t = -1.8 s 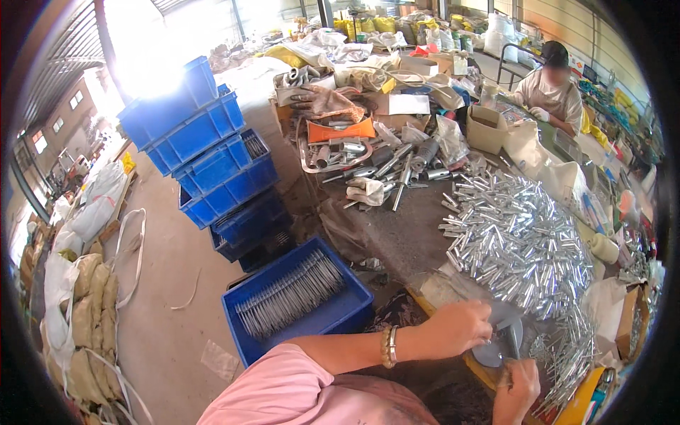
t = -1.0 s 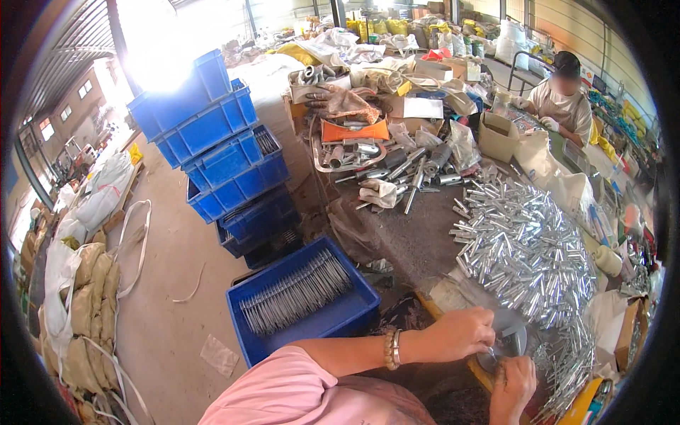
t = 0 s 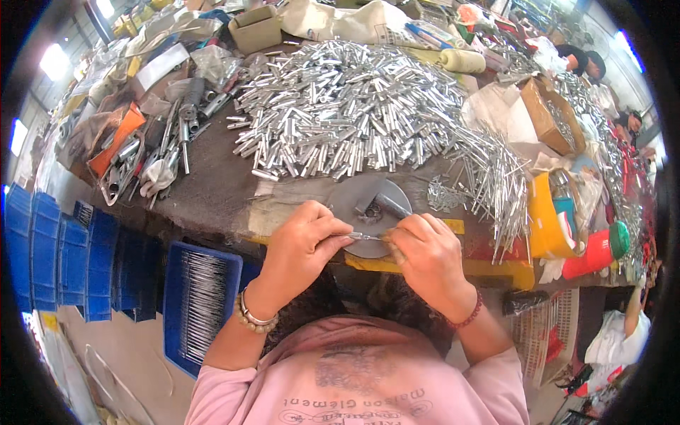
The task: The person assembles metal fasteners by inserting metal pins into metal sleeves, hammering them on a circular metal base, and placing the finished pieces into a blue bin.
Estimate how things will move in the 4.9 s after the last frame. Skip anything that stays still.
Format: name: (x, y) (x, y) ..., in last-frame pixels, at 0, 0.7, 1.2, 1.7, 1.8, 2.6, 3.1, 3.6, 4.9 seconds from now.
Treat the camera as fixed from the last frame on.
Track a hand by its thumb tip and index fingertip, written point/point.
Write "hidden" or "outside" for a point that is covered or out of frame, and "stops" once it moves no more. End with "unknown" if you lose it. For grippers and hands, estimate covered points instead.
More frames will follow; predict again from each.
silver metal sleeve: (354, 236) (349, 239) (346, 235) (368, 229) (369, 229) hidden hidden hidden hidden
thin metal pin: (374, 238) (370, 242) (372, 238) (397, 237) (397, 236) hidden hidden hidden hidden
left hand: (345, 241)/(346, 229) (339, 244)/(342, 233) (336, 239)/(337, 232) (366, 238)/(355, 232) (364, 237)/(354, 231) (362, 235)/(353, 230) (370, 225)/(352, 226) (368, 221)/(354, 221) (378, 225)/(363, 223)
right hand: (395, 245)/(392, 240) (396, 251)/(393, 247) (443, 215)/(443, 206) (462, 207)/(460, 200) (432, 214)/(431, 205) (384, 228)/(375, 201) (377, 227)/(368, 199) (380, 222)/(375, 192) (440, 227)/(433, 200)

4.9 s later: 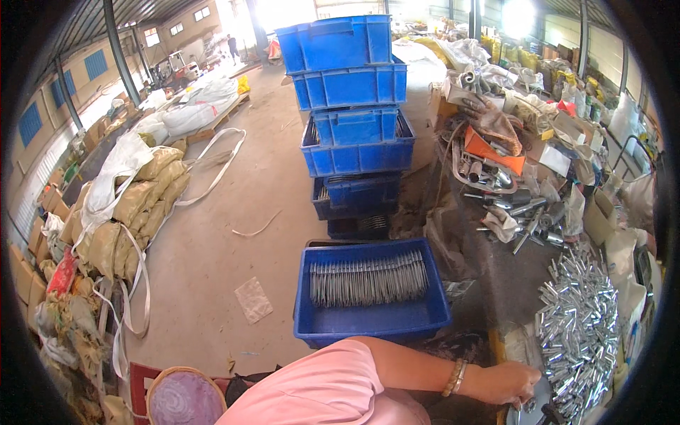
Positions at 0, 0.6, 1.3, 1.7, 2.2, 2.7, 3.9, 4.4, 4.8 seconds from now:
hammer with dark handle: (550, 412) (531, 423) (532, 424) (539, 419) stops
silver metal sleeve: hidden hidden (512, 405) (509, 404) (510, 403) (500, 393) (398, 256) hidden hidden
thin metal pin: hidden hidden (513, 417) (510, 421) (490, 424) (477, 414) hidden hidden hidden
left hand: (514, 410)/(513, 400) (508, 400)/(505, 400) (506, 402)/(515, 400) (502, 401)/(513, 397) (503, 402)/(522, 397) (490, 405)/(506, 376) (401, 255)/(395, 246) (519, 321)/(535, 311) (521, 321)/(528, 310)
right hand: outside outside outside outside outside outside/(469, 421) outside outside/(496, 424) outside

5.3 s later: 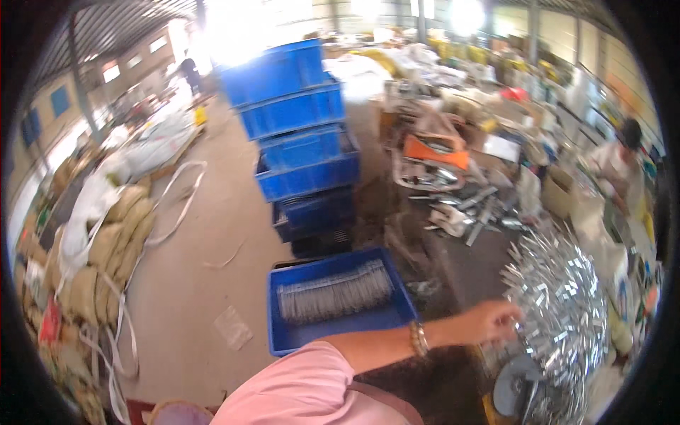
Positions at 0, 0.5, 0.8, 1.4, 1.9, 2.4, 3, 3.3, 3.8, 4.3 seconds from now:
silver metal sleeve: (517, 324) hidden hidden hidden (500, 384) (497, 385) (497, 379) (500, 389) hidden hidden
left hand: (513, 337)/(515, 325) (505, 387)/(510, 378) (502, 390)/(502, 382) (501, 394)/(501, 387) (493, 383)/(503, 377) (490, 381)/(499, 377) (490, 376)/(498, 373) (494, 387)/(496, 383) (501, 389)/(499, 379) (502, 391)/(501, 381)
right hand: outside outside/(539, 421) (514, 413)/(519, 403) (511, 414)/(517, 405) (506, 409)/(511, 405) (505, 407)/(508, 403) (522, 411)/(530, 402) outside outside unknown

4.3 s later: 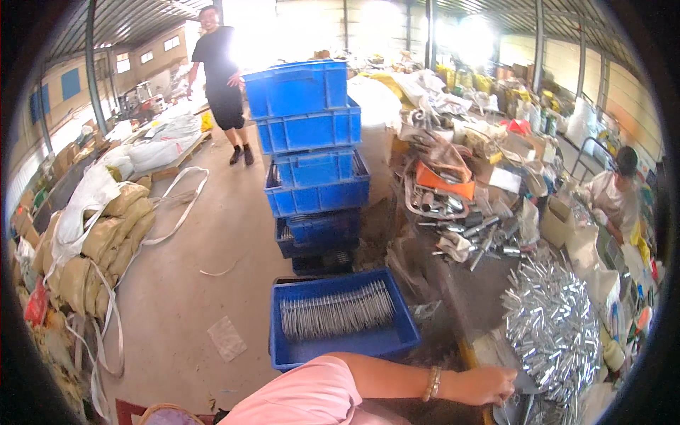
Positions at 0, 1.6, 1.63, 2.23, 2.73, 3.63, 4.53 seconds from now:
hammer with dark handle: (529, 404) (529, 404) (529, 404) (525, 405) (508, 414) (525, 412) (525, 412)
silver metal sleeve: hidden hidden hidden (496, 401) (495, 397) (495, 399) (398, 319)
thin metal pin: hidden hidden hidden (501, 418) (494, 419) (480, 422) (393, 351)
left hand: (496, 406)/(496, 397) (493, 407)/(492, 398) (493, 408)/(492, 399) (489, 400)/(497, 395) (487, 398)/(499, 394) (485, 396)/(502, 386) (397, 331)/(395, 313)

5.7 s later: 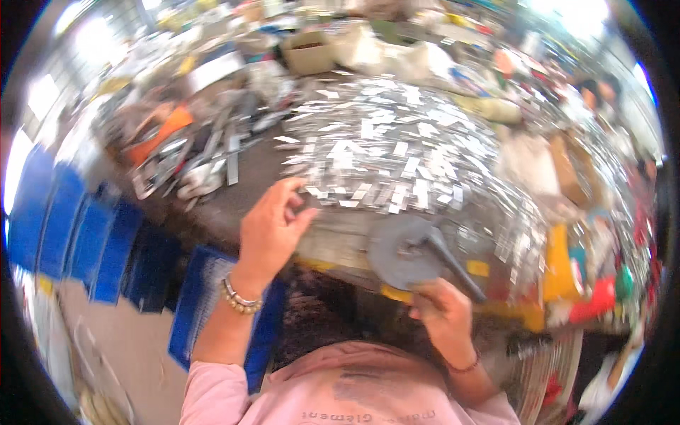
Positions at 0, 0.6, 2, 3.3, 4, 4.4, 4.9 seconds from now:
silver metal sleeve: hidden (297, 196) (379, 262) (383, 267) stops
thin metal pin: hidden (518, 288) (402, 269) (414, 271) (405, 271) (414, 271) (401, 270)
left hand: (313, 216)/(301, 182) (279, 203)/(285, 189) (373, 269)/(377, 257) (372, 270)/(377, 261) (378, 269)/(382, 260) stops
right hand: (412, 300)/(411, 293) (525, 291)/(527, 277) (417, 277)/(416, 274) (465, 258)/(466, 254) (424, 267)/(423, 257) (403, 270)/(407, 260) (404, 273)/(399, 254)

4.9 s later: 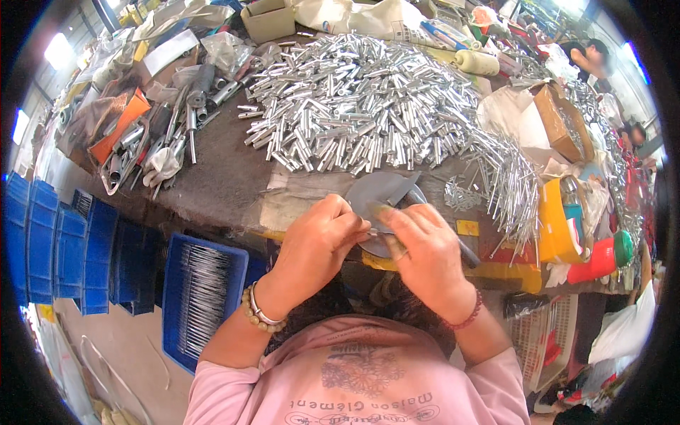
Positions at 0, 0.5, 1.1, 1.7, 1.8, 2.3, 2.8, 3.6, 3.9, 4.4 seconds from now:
hammer with dark handle: (418, 200) (417, 226) (413, 212) (428, 213) stops
silver metal sleeve: (371, 232) (370, 231) (370, 234) (372, 240) (369, 243) (282, 235) (193, 283) hidden hidden hidden
thin metal pin: (385, 235) (397, 234) (399, 235) (378, 276) (375, 279) (300, 282) hidden hidden hidden hidden
left hand: (360, 235)/(359, 228) (360, 237)/(363, 224) (357, 240)/(362, 226) (354, 259)/(348, 220) (357, 265)/(345, 221) (284, 255)/(265, 228) (200, 280)/(191, 279) (231, 197)/(229, 188) (275, 173)/(269, 157) (264, 174)/(258, 163)
right hand: (388, 238)/(381, 218) (440, 254)/(434, 222) (432, 237)/(425, 209) (379, 303)/(377, 286) (377, 304)/(373, 288) (404, 275)/(404, 246) (427, 233)/(425, 216) (411, 253)/(406, 239) (409, 283)/(408, 268) (500, 254)/(497, 243)

